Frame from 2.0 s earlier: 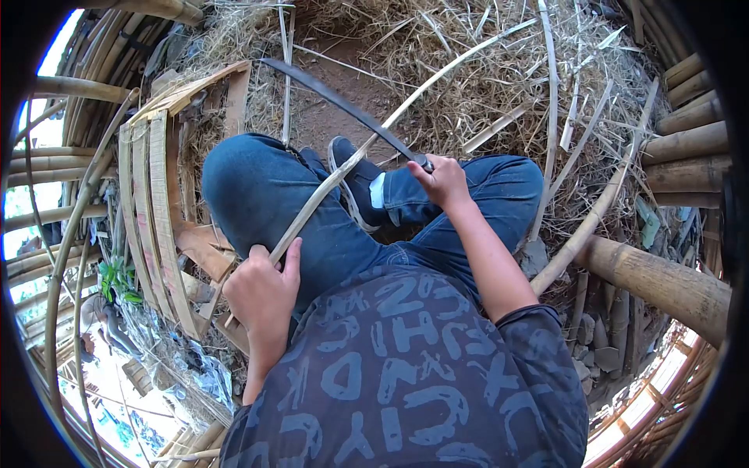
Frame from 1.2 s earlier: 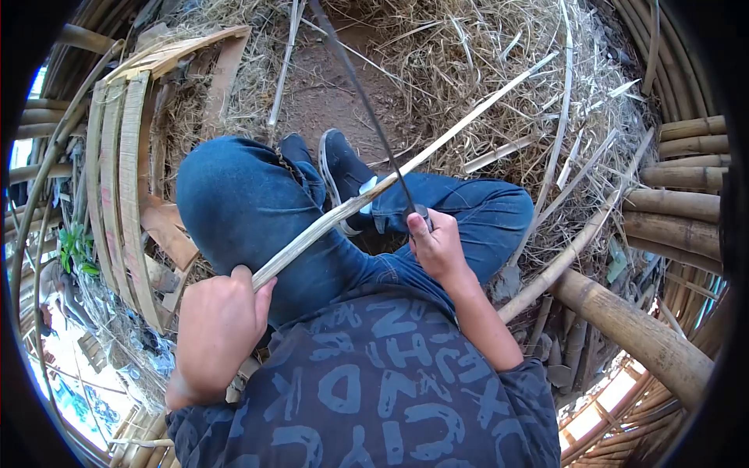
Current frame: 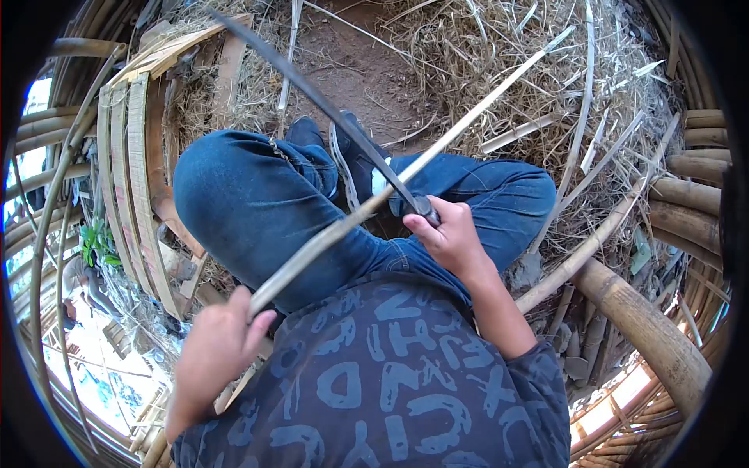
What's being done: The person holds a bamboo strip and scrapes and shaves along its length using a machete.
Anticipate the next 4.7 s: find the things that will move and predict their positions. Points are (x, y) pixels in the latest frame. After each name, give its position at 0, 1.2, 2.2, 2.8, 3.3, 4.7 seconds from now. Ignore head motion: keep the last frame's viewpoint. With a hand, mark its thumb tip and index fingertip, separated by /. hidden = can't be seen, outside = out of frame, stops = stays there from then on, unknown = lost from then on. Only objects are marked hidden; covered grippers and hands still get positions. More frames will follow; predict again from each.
long thin bamboo strip: (365, 211) (398, 245) (402, 241) (404, 240) (404, 240) (414, 229)
machete: (342, 121) (432, 148) (412, 158) (461, 146) (453, 128) (496, 121)
left hand: (267, 313)/(246, 317) (312, 313)/(305, 326) (310, 307)/(305, 318) (316, 294)/(315, 304) (317, 289)/(317, 300) (321, 278)/(325, 289)
right hand: (401, 218)/(427, 226) (475, 211)/(501, 223) (476, 197)/(502, 205) (503, 184)/(530, 197) (495, 180)/(521, 194) (540, 170)/(562, 184)

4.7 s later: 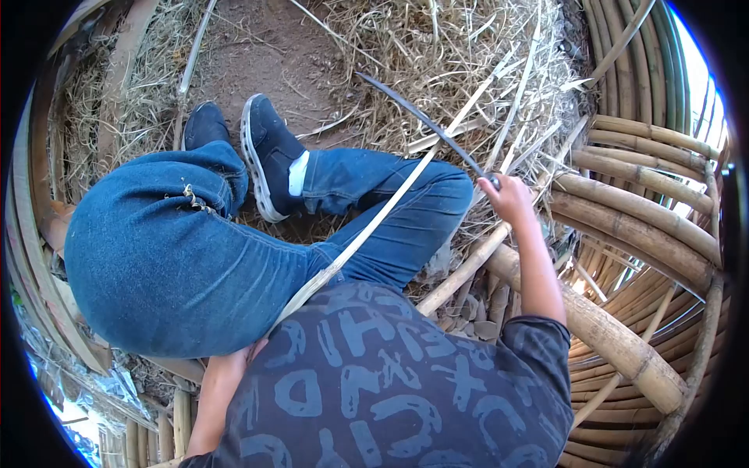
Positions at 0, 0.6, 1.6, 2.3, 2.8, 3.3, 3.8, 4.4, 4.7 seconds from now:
long thin bamboo strip: (356, 245) (356, 244) (354, 243) (351, 244) (347, 248) (350, 240) (350, 242) (342, 242) (344, 230)
machete: (433, 126) (397, 148) (392, 151) (462, 106) (434, 147) (488, 100) (514, 100) (433, 127) (419, 139)
left hand: (266, 313)/(268, 320) (268, 312)/(272, 320) (268, 308)/(272, 315) (265, 315)/(271, 321) (267, 316)/(273, 322) (263, 318)/(270, 324) (258, 327)/(265, 331) (253, 343)/(262, 348) (244, 354)/(253, 375)
right hand: (474, 181)/(490, 191) (454, 200)/(474, 200) (453, 194)/(474, 191) (494, 168)/(511, 177) (495, 178)/(512, 175) (510, 161)/(522, 165) (530, 154)/(544, 168) (488, 174)/(512, 176) (479, 177)/(500, 177)

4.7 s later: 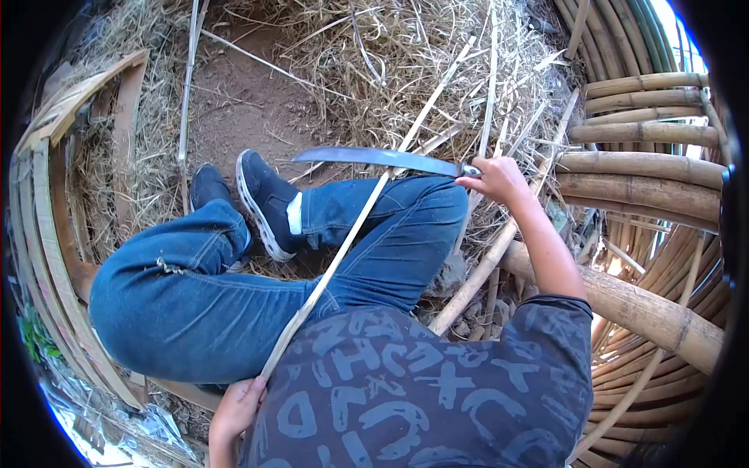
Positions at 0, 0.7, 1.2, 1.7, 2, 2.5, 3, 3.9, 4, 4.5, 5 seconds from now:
long thin bamboo strip: (338, 257) (330, 242) (331, 238) (331, 238) (341, 235) (331, 227) (275, 222) (311, 185) (309, 186) (327, 195) (337, 185)
machete: (392, 159) (426, 114) (448, 97) (486, 74) (493, 72) (524, 58) (425, 158) (587, 104) (569, 125) (589, 98) (590, 104)
left hand: (259, 378)/(270, 398) (257, 386)/(261, 393) (258, 383)/(263, 384) (254, 382)/(263, 389) (257, 380)/(263, 380) (242, 382)/(250, 393) (203, 403)/(210, 415) (219, 389)/(218, 391) (220, 389)/(219, 390) (226, 389)/(225, 386) (225, 384)/(225, 384)
right hand: (457, 181)/(482, 174) (482, 147)/(499, 149) (495, 144)/(508, 143) (507, 125)/(525, 134) (518, 118)/(531, 134) (529, 123)/(532, 150) (490, 219)/(512, 218) (564, 187)/(554, 198) (549, 191)/(543, 203) (584, 161)/(588, 175) (575, 179)/(567, 198)

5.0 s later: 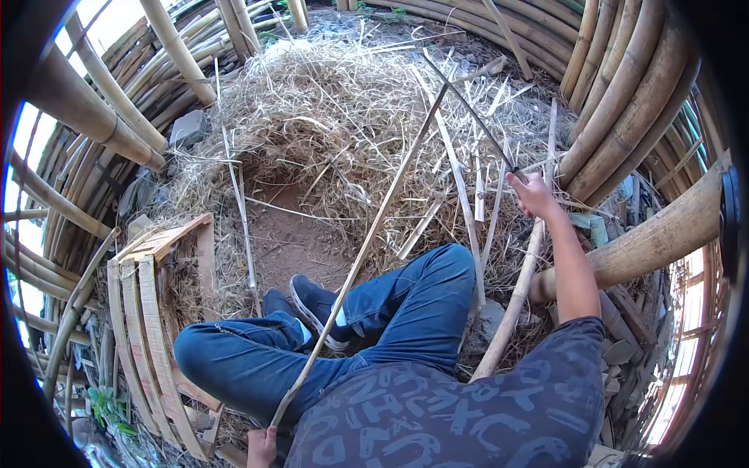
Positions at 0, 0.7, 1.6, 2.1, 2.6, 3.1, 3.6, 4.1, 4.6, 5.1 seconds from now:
long thin bamboo strip: (351, 276) (329, 273) (282, 335) (288, 334) (291, 336) (291, 332) (287, 326) stops
machete: (473, 113) (509, 93) (391, 197) (307, 240) (249, 297) (273, 279) (277, 278) (271, 276) stops
left hand: (274, 425)/(277, 432) (283, 426)/(277, 438) (274, 407)/(276, 421) (283, 399)/(290, 410) (289, 393)/(289, 404) (287, 391)/(289, 402) stops
right hand: (505, 176)/(520, 195) (543, 144)/(560, 157) (406, 256)/(411, 277) (344, 293)/(359, 308) (306, 316)/(329, 313) (322, 290)/(345, 289) (316, 306)/(335, 309) (317, 293)/(337, 293) (308, 301)/(326, 304) (313, 299)/(331, 299)

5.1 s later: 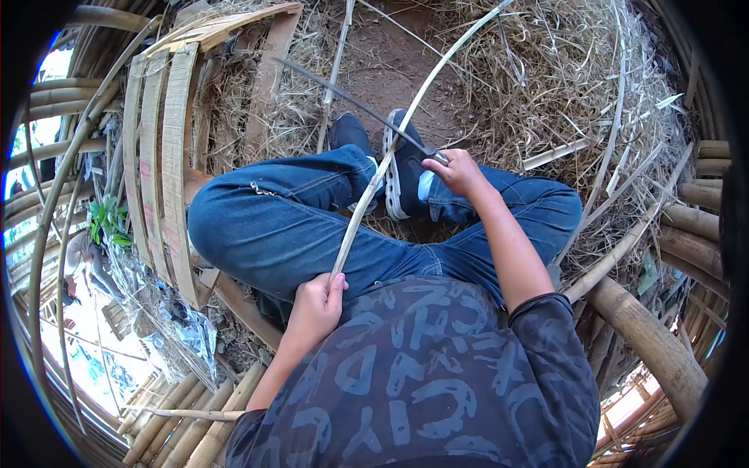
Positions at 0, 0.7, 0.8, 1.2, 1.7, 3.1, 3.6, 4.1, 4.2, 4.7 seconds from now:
long thin bamboo strip: (372, 188) (370, 182) (372, 181) (366, 184) (366, 185) (329, 208) (338, 210) (337, 210) (335, 210) (330, 210)
machete: (366, 110) (397, 92) (405, 72) (324, 131) (358, 83) (310, 127) (352, 88) (411, 63) (382, 79) (436, 55)
left hand: (340, 276)/(340, 288) (338, 275)/(339, 288) (339, 276)/(341, 290) (339, 273)/(343, 288) (337, 271)/(345, 288) (288, 298)/(270, 307) (295, 286)/(276, 302) (297, 283)/(274, 308) (296, 282)/(274, 309) (290, 282)/(270, 309)
right hand: (419, 164)/(437, 171) (428, 149)/(438, 154) (433, 140)/(441, 153) (400, 166)/(413, 166) (401, 140)/(411, 155) (387, 224)/(404, 215) (410, 194)/(412, 177) (416, 140)/(427, 137) (406, 155)/(412, 149) (434, 124)/(444, 120)

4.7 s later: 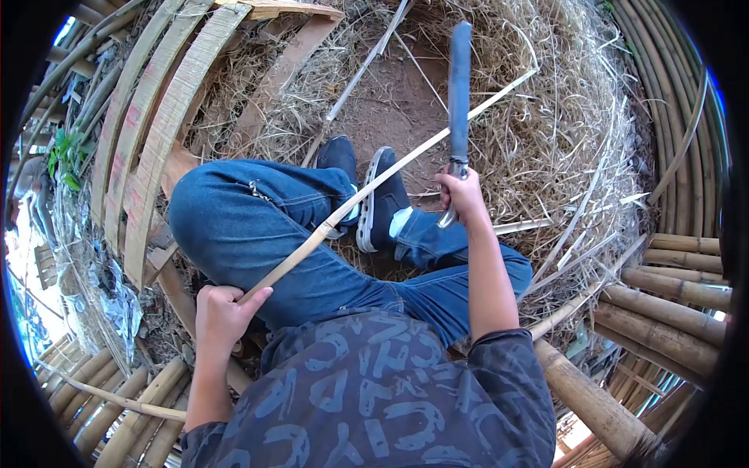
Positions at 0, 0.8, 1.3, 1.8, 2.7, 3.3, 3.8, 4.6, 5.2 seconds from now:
long thin bamboo strip: (324, 229) (318, 228) (322, 226) (323, 225) (322, 218) (311, 216) (328, 223) (327, 213) (329, 220)
machete: (459, 117) (430, 120) (473, 111) (442, 136) (457, 109) (401, 118) (472, 101) (389, 137) (428, 123)
right hand: (434, 176)/(444, 176) (408, 188)/(414, 190) (441, 172)/(447, 172) (419, 203)/(424, 204) (448, 181)/(450, 181) (417, 197)/(416, 190) (472, 173)/(475, 171) (406, 225)/(404, 209) (423, 208)/(424, 206)

